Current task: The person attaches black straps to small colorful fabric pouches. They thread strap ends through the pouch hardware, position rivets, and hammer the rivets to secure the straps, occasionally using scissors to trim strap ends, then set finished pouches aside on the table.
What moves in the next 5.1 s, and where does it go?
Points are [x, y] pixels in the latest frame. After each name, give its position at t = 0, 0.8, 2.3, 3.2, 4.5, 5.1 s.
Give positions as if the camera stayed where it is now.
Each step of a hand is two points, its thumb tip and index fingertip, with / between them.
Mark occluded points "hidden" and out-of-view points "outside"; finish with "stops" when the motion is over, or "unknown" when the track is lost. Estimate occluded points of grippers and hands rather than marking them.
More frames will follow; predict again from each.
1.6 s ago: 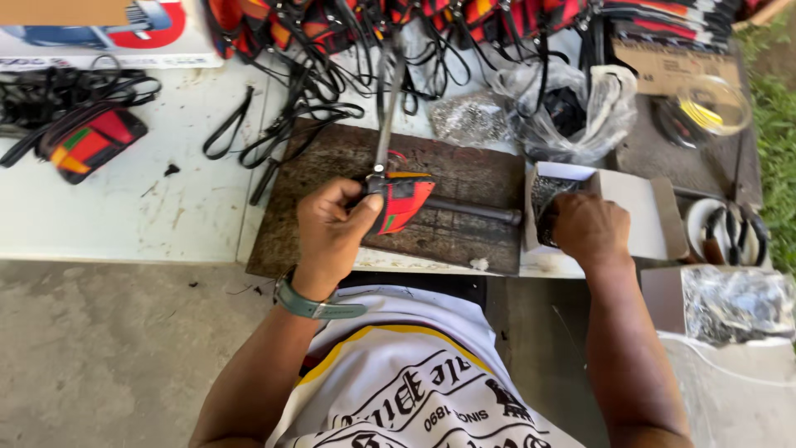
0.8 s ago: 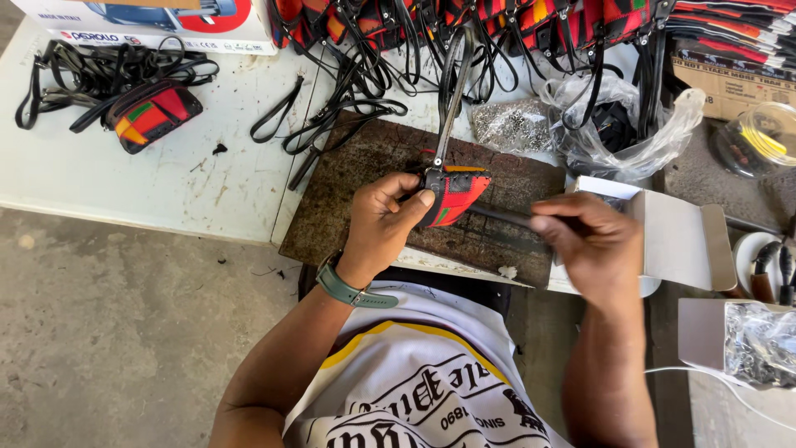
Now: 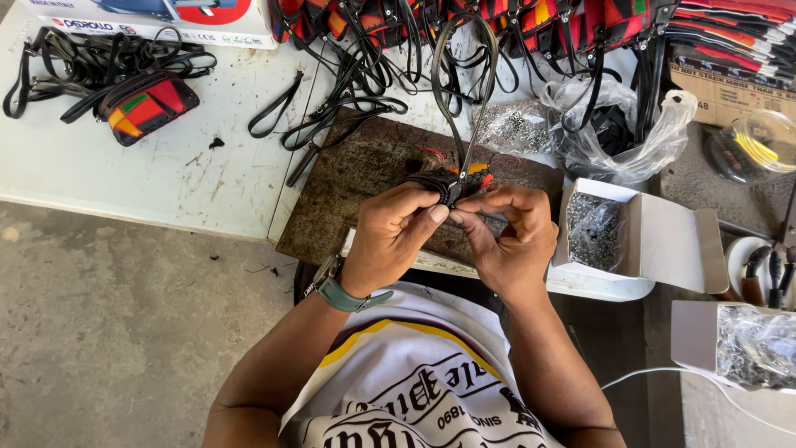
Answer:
colorful patchwork pouch with black wrist strap: [453, 187] [452, 202] [367, 283] [341, 274] [306, 278] [313, 275]
metal rivet-setting punch: [300, 167] [300, 167] [329, 172] [379, 126] [279, 241] [303, 251]
left hand: [442, 212]/[440, 202] [471, 225]/[454, 220] [324, 175]/[321, 174] [378, 129]/[377, 119] [290, 248]/[291, 241] [312, 260]/[311, 250]
right hand: [455, 215]/[495, 199] [469, 222]/[497, 174] [385, 303]/[399, 277] [356, 295]/[366, 271] [330, 288]/[327, 275] [337, 282]/[336, 271]

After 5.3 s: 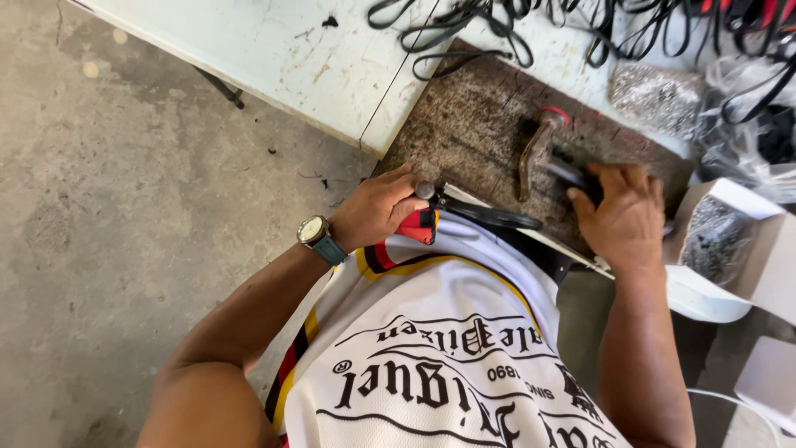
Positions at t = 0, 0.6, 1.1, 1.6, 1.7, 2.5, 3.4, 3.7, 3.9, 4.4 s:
colorful patchwork pouch with black wrist strap: [419, 225] [427, 206] [419, 207] [416, 206] [412, 208] [414, 218] [426, 214] [433, 217] [438, 222] [474, 235]
hammer with red-rimmed head: [576, 177] [584, 151] [596, 116] [651, 136] stops
metal rivet-setting punch: [425, 193] [435, 177] [424, 173] [418, 155] [413, 163] [416, 174] [405, 100] [441, 73] [409, 55] [429, 99]
left hand: [422, 204]/[425, 187] [430, 191]/[426, 179] [429, 187]/[424, 173] [426, 177]/[424, 163] [425, 183]/[425, 166] [423, 190]/[428, 178] [409, 116]/[400, 110] [439, 79]/[430, 81] [418, 67]/[412, 72] [424, 105]/[408, 102]

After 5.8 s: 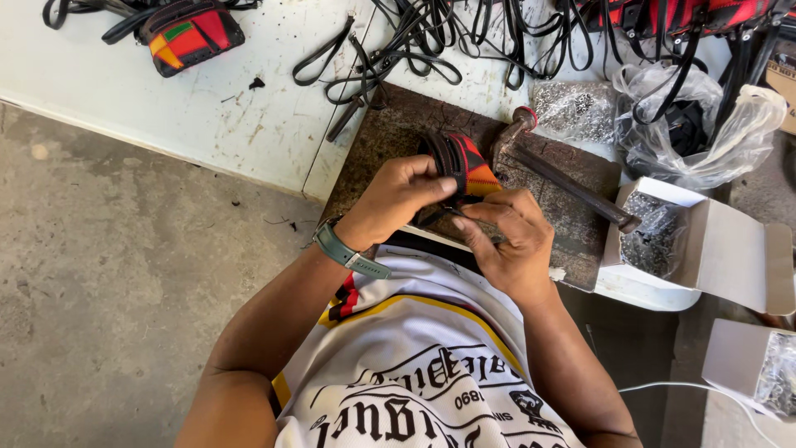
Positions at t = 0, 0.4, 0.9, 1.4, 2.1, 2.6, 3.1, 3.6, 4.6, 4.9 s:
colorful patchwork pouch with black wrist strap: [463, 167] [491, 132] [497, 148] [466, 149] [369, 251] [370, 249] [369, 245] [369, 249] [379, 255] [384, 267]
metal rivet-setting punch: [345, 118] [345, 118] [345, 118] [345, 118] [345, 118] [345, 118] [345, 118] [353, 112] [350, 222] [358, 241]
left hand: [451, 186]/[450, 188] [467, 226]/[477, 211] [459, 238]/[493, 227] [468, 243]/[472, 220] [376, 245]/[361, 243] [379, 225]/[366, 214] [377, 227]/[332, 221] [366, 121]/[343, 121] [366, 227]/[365, 219] [374, 238]/[374, 229]
right hand: [455, 224]/[470, 211] [489, 226]/[515, 237] [497, 227]/[527, 239] [474, 237]/[493, 221] [392, 270]/[382, 260] [399, 256]/[386, 238] [391, 264]/[379, 229] [390, 266]/[379, 232] [399, 268]/[385, 238] [403, 276]/[389, 248]

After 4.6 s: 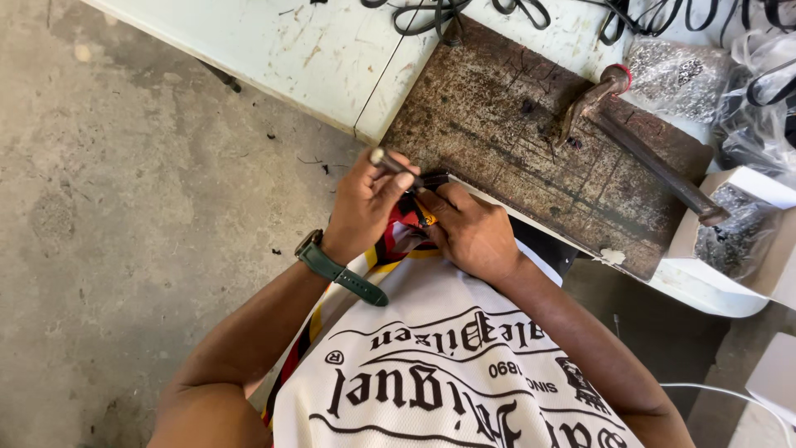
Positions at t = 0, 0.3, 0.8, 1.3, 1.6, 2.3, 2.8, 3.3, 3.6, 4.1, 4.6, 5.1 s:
colorful patchwork pouch with black wrist strap: [412, 209] [416, 221] [427, 221] [434, 218] [431, 211] [432, 204] [428, 206] [422, 215] [438, 226] [546, 138] [514, 143] [501, 135]
hammer with red-rimmed head: [628, 141] [628, 141] [628, 141] [625, 138] outside outside [578, 112] [537, 150] stops
metal rivet-setting punch: [396, 167] [400, 183] [416, 188] [427, 193] [424, 189] [426, 178] [412, 180] [404, 170] [402, 67] [394, 68] [386, 69] [379, 70]
left hand: [404, 177]/[404, 169] [410, 191]/[412, 181] [424, 202]/[422, 192] [428, 207]/[429, 192] [426, 202]/[426, 185] [426, 193]/[426, 177] [417, 194]/[416, 182] [419, 184]/[413, 175] [412, 94]/[390, 102] [456, 89]/[462, 69] [469, 122]/[468, 102] [457, 110]/[450, 92]
right hand: [430, 225]/[421, 192] [433, 234]/[424, 203] [443, 239]/[440, 213] [630, 162]/[654, 143] [736, 106]/[741, 118] outside [600, 150]/[614, 114] [424, 239]/[441, 196] [455, 244]/[460, 215] [568, 162]/[594, 141] [548, 144]/[618, 83] [641, 111]/[630, 99]

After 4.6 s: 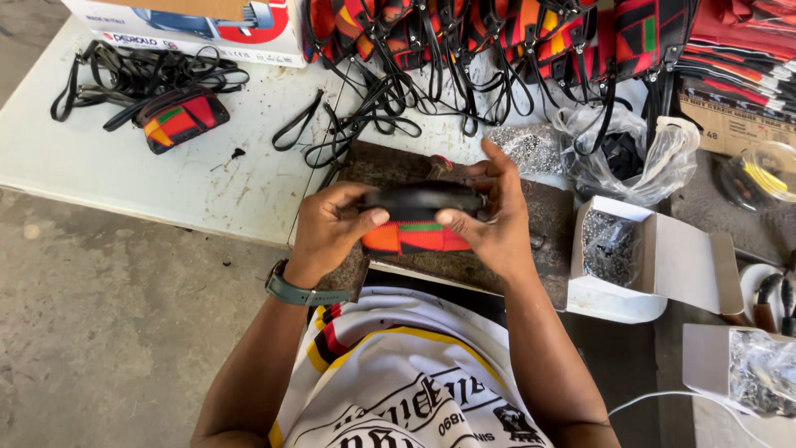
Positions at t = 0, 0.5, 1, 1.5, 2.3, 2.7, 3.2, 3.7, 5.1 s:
colorful patchwork pouch with black wrist strap: [419, 220] [406, 217] [398, 202] [385, 199] outside outside hidden hidden hidden
colorful patchwork pouch without strap: [182, 119] [182, 119] [182, 119] [182, 119] [182, 119] [182, 119] [182, 119] [163, 112] [363, 210]
hammer with red-rimmed head: [443, 165] [443, 165] [443, 165] [443, 165] [443, 165] [443, 165] [443, 165] [401, 184] [446, 204]
left hand: [380, 213]/[376, 198] [366, 206]/[358, 194] [362, 196]/[349, 178] [346, 172]/[343, 158] [349, 177]/[345, 169] [375, 197]/[369, 193] [342, 184]/[337, 178] [142, 103]/[119, 130] [372, 198]/[361, 181]
right hand: [443, 215]/[476, 162] [498, 177]/[489, 170] [562, 166]/[524, 144] [493, 193]/[534, 138] outside outside [469, 83]/[502, 32] [437, 225]/[439, 193] [506, 140]/[511, 140]

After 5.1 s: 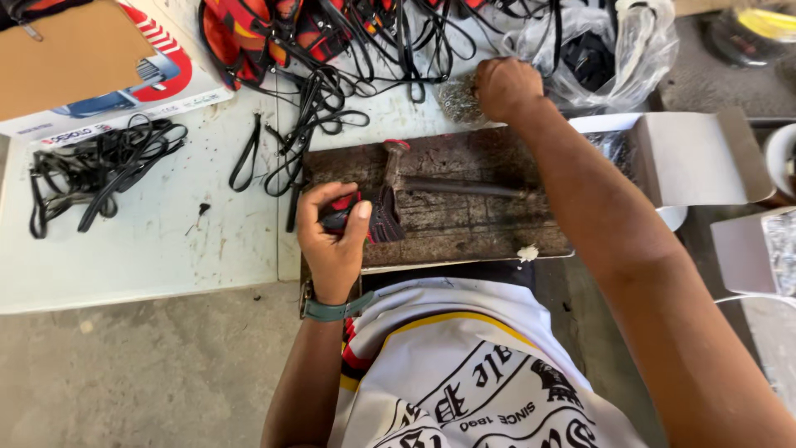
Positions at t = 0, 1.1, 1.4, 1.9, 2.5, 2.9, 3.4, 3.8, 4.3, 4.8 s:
colorful patchwork pouch without strap: [361, 217] [370, 211] [370, 203] [399, 194] [393, 185] [371, 205] [372, 190] [382, 177] [407, 173] [419, 179]
left hand: [363, 205]/[346, 191] [370, 198]/[360, 188] [362, 182]/[354, 177] [391, 171]/[385, 168] [402, 177]/[379, 166] [372, 190]/[360, 180] [368, 173]/[356, 163] [379, 160]/[366, 147] [406, 159]/[390, 144] [418, 164]/[403, 149]
right hand: [485, 82]/[490, 80] [487, 63]/[488, 61] [480, 63]/[476, 55] [424, 180]/[443, 159] [424, 190]/[429, 172] [483, 69]/[492, 64] [501, 33]/[498, 32] [455, 129]/[446, 126] [434, 153]/[437, 133] [445, 157]/[445, 144]

